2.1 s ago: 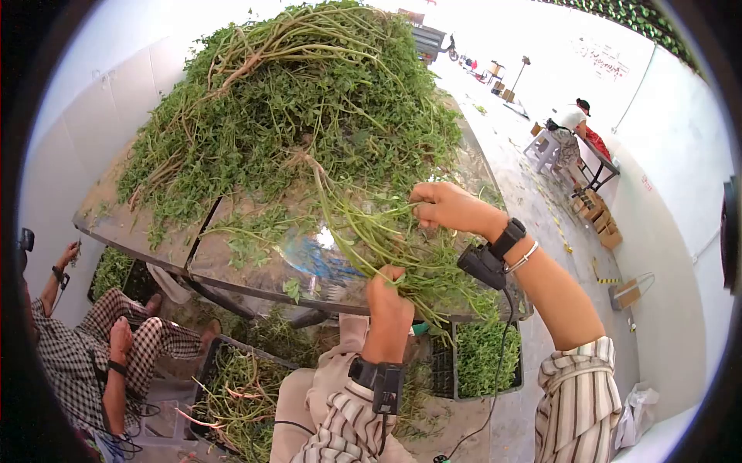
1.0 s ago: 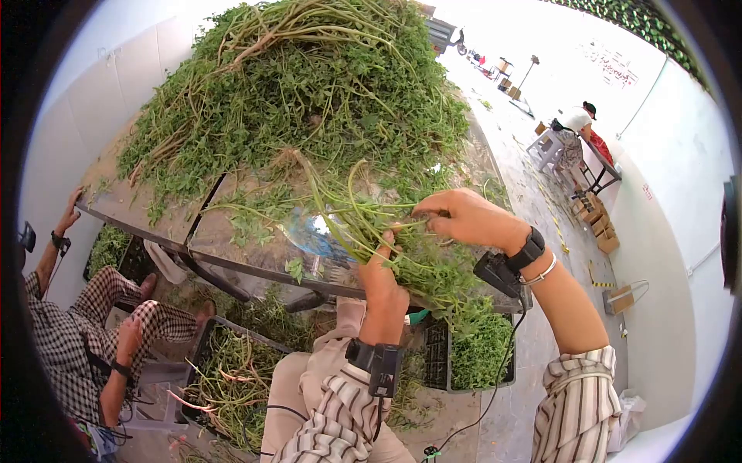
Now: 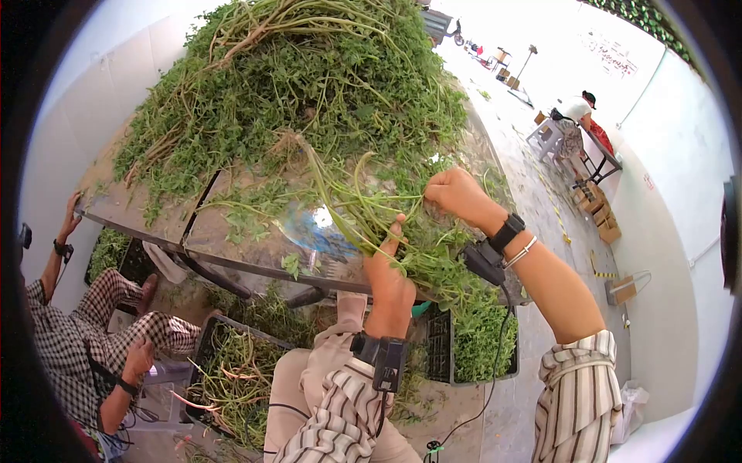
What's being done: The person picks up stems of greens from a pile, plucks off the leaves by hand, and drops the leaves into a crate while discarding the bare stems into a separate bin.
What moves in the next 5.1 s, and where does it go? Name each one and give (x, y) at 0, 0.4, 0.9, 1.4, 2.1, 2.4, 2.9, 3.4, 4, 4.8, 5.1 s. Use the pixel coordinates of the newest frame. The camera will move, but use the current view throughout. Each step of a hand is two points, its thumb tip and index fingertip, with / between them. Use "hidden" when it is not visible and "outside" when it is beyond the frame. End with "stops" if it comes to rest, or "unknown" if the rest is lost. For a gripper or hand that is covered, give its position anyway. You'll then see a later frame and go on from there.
handful of green leafy sprigs: hidden (444, 166) hidden hidden hidden (462, 170) (479, 178) (437, 171) (451, 154) (444, 208) (442, 213)
left hand: (395, 223)/(393, 218) (389, 234)/(388, 222) (389, 233)/(393, 224) (389, 230)/(393, 222) (390, 229)/(389, 226) (381, 232)/(393, 229) (381, 232)/(392, 228) (379, 233)/(392, 230) (376, 232)/(385, 228) (390, 223)/(392, 213) (387, 225)/(394, 218)
right hand: (430, 193)/(434, 199) (447, 163)/(440, 169) (414, 227)/(412, 216) (417, 229)/(421, 230) (422, 208)/(429, 209) (472, 171)/(473, 173) (480, 187)/(477, 192) (441, 177)/(439, 169) (449, 161)/(459, 164) (440, 227)/(436, 224) (442, 227)/(439, 218)

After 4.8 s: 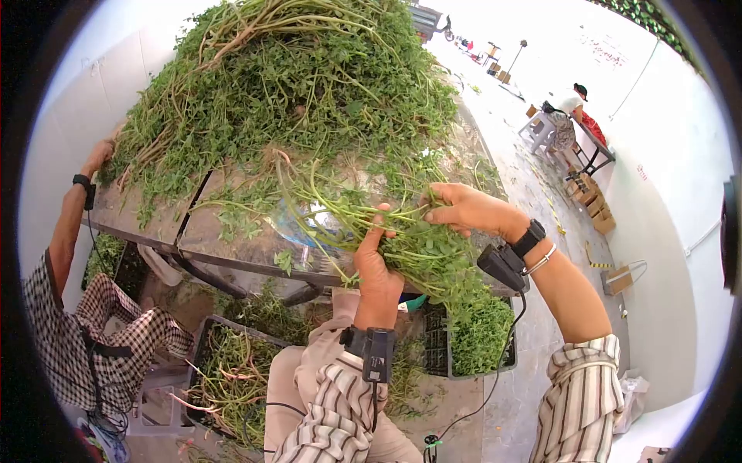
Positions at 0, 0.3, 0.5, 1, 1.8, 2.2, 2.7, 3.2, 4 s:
long green plant stems with root: (366, 222) (365, 224) (364, 223) (352, 222) (356, 222) (349, 221) (373, 221) (375, 221) (382, 222)
handful of green leafy sprigs: (434, 199) (432, 204) (428, 200) (472, 160) (469, 177) (467, 186) (445, 204) (456, 195) (486, 189)
left hand: (380, 216)/(382, 206) (377, 218)/(384, 212) (373, 218)/(382, 214) (357, 217)/(375, 221) (361, 218)/(382, 210) (350, 219)/(368, 219) (395, 221)/(390, 212) (394, 219)/(401, 226) (402, 222)/(405, 212)
right hand: (430, 218)/(426, 216) (432, 219)/(429, 210) (437, 210)/(431, 200) (472, 174)/(476, 172) (406, 234)/(426, 229) (460, 189)/(471, 188) (438, 214)/(457, 211) (451, 186)/(460, 182) (483, 170)/(481, 181)

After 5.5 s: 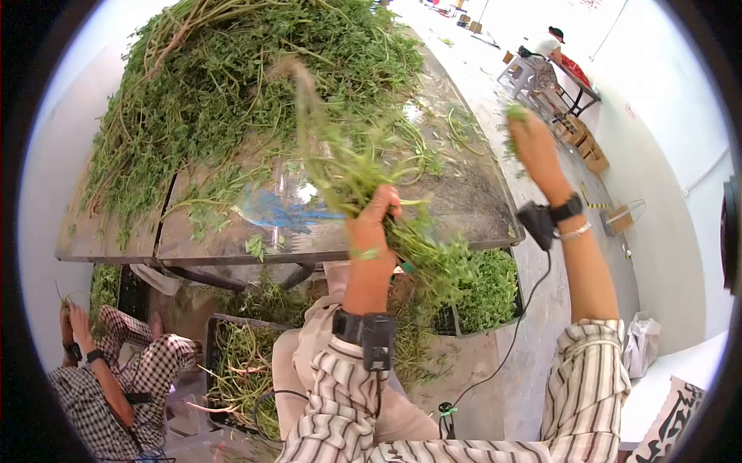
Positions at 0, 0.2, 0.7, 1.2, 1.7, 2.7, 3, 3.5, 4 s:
long green plant stems with root: (364, 190) (344, 192) (337, 198) (343, 195) (339, 198) (328, 184) (327, 192) (327, 192) hidden
handful of green leafy sprigs: (515, 127) (555, 183) hidden hidden hidden hidden hidden hidden hidden
handful of green leafy sprigs: hidden hidden hidden hidden hidden hidden (444, 127) (468, 125) (459, 143)
left hand: (390, 187)/(391, 194) (345, 185)/(356, 184) (330, 187)/(342, 186) (336, 185)/(345, 178) (341, 187)/(340, 171) (333, 183)/(345, 172) (318, 187)/(333, 178) (320, 186)/(330, 179) unknown
right hand: (507, 123)/(508, 128) (556, 169)/(557, 176) (545, 260)/(548, 249) (505, 218)/(499, 213) (446, 202)/(441, 195) (405, 160)/(403, 155) (476, 87)/(465, 83) (503, 96)/(484, 91) (475, 123)/(461, 124)

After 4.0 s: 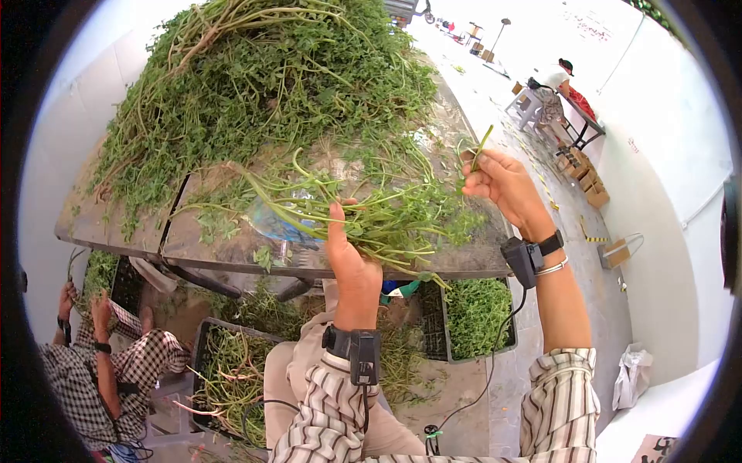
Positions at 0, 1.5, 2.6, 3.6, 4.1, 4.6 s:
handful of green leafy sprigs: (466, 176) (458, 168) hidden (441, 192) hidden hidden
right hand: (483, 158)/(470, 158) (463, 143)/(454, 139) (404, 215)/(407, 208) (430, 199)/(427, 180) (406, 225)/(406, 217) (406, 226)/(403, 215)

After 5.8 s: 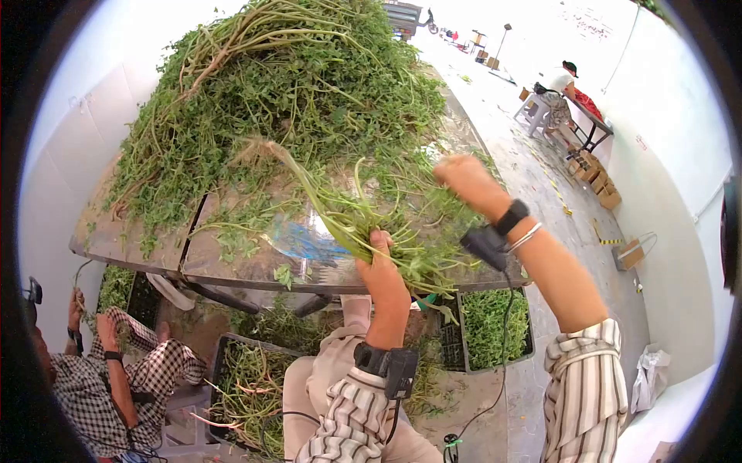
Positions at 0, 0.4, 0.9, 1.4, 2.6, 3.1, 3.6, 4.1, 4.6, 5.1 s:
long green plant stems with root: (362, 225) (348, 231) (360, 226) (349, 231) (342, 241) (346, 241) (345, 242) (337, 241) (345, 234) (359, 229)
handful of green leafy sprigs: (450, 204) (466, 209) (430, 219) (491, 210) (484, 213) (457, 228) (453, 231) (478, 212) (439, 236) (441, 221)
left hand: (374, 229)/(377, 232) (353, 231)/(363, 232) (365, 228)/(373, 227) (344, 234)/(357, 226) (333, 230)/(346, 232) (331, 230)/(345, 231) (329, 230)/(343, 230) (316, 229)/(330, 227) (324, 229)/(340, 228) (353, 227)/(367, 227)
right hand: (433, 183)/(444, 189) (448, 197)/(451, 199) (425, 223)/(421, 212) (480, 197)/(478, 196) (484, 194)/(476, 195) (450, 236)/(441, 215) (448, 233)/(445, 221) (481, 188)/(472, 191) (423, 268)/(405, 231) (432, 237)/(430, 228)

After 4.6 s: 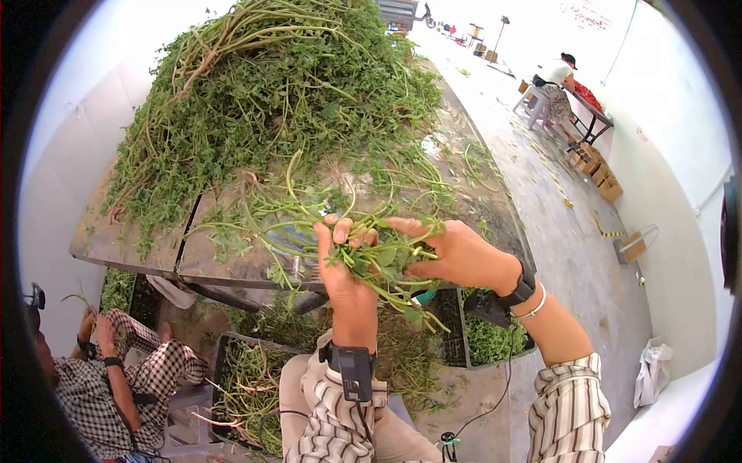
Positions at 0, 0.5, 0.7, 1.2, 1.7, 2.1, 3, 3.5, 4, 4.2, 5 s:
long green plant stems with root: (334, 231) (350, 226) (353, 226) (367, 226) (377, 216) (372, 214) (380, 223) (218, 301) (153, 429) (192, 421) outside
handful of green leafy sprigs: (431, 231) (435, 216) (433, 219) (474, 210) (428, 229) (483, 204) hidden hidden hidden hidden hidden
left hand: (313, 227)/(329, 226) (342, 224)/(357, 224) (344, 225)/(360, 226) (390, 224)/(389, 227) (409, 227)/(410, 224) (393, 228)/(400, 243) (405, 227)/(406, 231) (243, 297)/(262, 308) (168, 440)/(166, 432) (209, 443)/(202, 436) (203, 441)/(189, 410)
right hand: (415, 265)/(396, 228) (425, 233)/(423, 224) (442, 208)/(444, 204) (464, 199)/(468, 191) (429, 235)/(429, 226) (475, 189)/(475, 184) (532, 326)/(533, 315) (525, 357)/(520, 351) (511, 362)/(503, 351) (513, 374)/(504, 364) (528, 408)/(521, 403)

